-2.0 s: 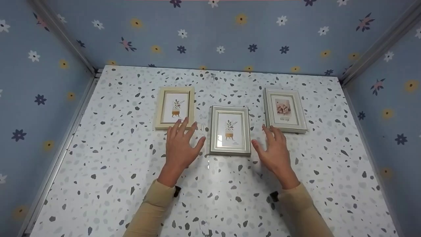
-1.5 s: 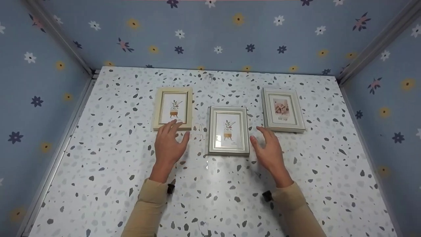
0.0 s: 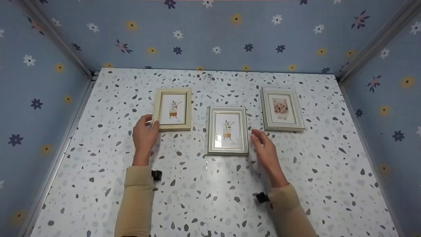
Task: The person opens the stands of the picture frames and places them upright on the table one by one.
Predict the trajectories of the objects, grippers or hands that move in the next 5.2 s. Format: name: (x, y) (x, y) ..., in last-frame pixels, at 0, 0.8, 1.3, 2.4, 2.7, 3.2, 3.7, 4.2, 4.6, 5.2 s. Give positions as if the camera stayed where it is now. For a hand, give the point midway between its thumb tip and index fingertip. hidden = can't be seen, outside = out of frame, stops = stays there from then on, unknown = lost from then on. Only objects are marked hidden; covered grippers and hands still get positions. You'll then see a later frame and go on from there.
gold picture frame with plant print: (173, 109) (173, 109) (173, 109) (175, 109) (175, 111) (174, 110) (175, 110) (179, 111) (183, 114) (187, 120)
left hand: (150, 115) (149, 108) (152, 107) (154, 107) (154, 109) (154, 110) (154, 109) (156, 107) (162, 110) (168, 114)
right hand: (247, 129) (243, 128) (240, 129) (237, 130) stops

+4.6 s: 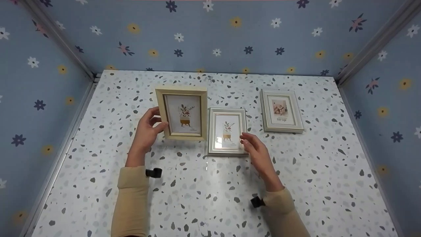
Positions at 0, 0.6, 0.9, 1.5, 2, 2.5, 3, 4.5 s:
gold picture frame with plant print: (184, 115) (188, 120) (192, 125) (199, 135) (203, 139) (205, 144) (207, 145) (208, 146)
left hand: (163, 111) (169, 115) (175, 118) (187, 124) (194, 126) (198, 128) (200, 129) (201, 131)
right hand: (238, 134) (238, 134) (237, 134) (232, 137) (221, 143) (213, 147) (209, 150) (209, 151)

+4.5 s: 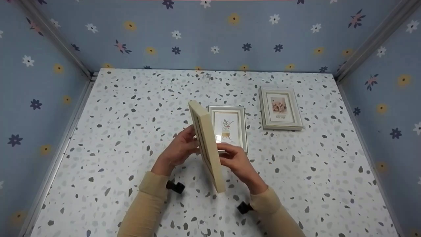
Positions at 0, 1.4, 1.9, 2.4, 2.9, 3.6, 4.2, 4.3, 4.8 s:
gold picture frame with plant print: (207, 144) (205, 145) (206, 146) (207, 144) (207, 139) (209, 134) (208, 131) (207, 130) (197, 125)
left hand: (200, 129) (198, 132) (198, 132) (197, 133) (193, 131) (188, 131) (184, 131) (183, 130) (173, 125)
right hand: (207, 149) (219, 142) (221, 140) (221, 139) (226, 135) (228, 132) (228, 128) (227, 126) (215, 119)

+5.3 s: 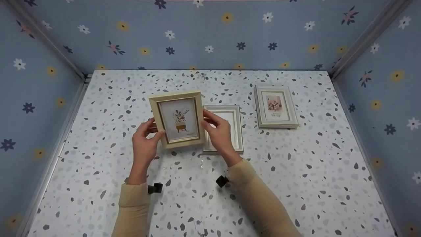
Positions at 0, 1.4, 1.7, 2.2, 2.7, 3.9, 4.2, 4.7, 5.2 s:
gold picture frame with plant print: (179, 120) (166, 119) stops
left hand: (156, 121) (145, 119) (145, 119) (142, 118) (141, 122) (180, 131) (187, 130) (196, 124) (202, 123)
right hand: (197, 112) (183, 111) (183, 112) (187, 113) (199, 112) (234, 118) (239, 119) stops

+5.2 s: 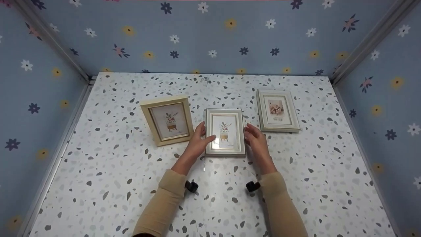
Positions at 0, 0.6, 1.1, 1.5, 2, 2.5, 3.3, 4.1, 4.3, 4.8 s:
right hand: (241, 125) (242, 125) (242, 126) (244, 126) (243, 127) (242, 127) (245, 128) (240, 130) (237, 131) (236, 132)

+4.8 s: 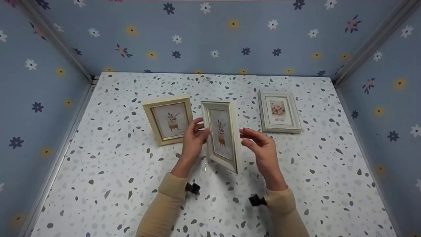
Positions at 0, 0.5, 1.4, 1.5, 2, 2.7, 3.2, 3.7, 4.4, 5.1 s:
silver picture frame with plant print: (222, 136) (216, 140) (212, 144) (212, 144) (212, 144) (214, 144) (220, 143) (220, 142) (221, 141) (223, 138)
right hand: (238, 132) (231, 134) (216, 146) (216, 145) (222, 143) (229, 141) (228, 138) (228, 136) (244, 130) (242, 131)

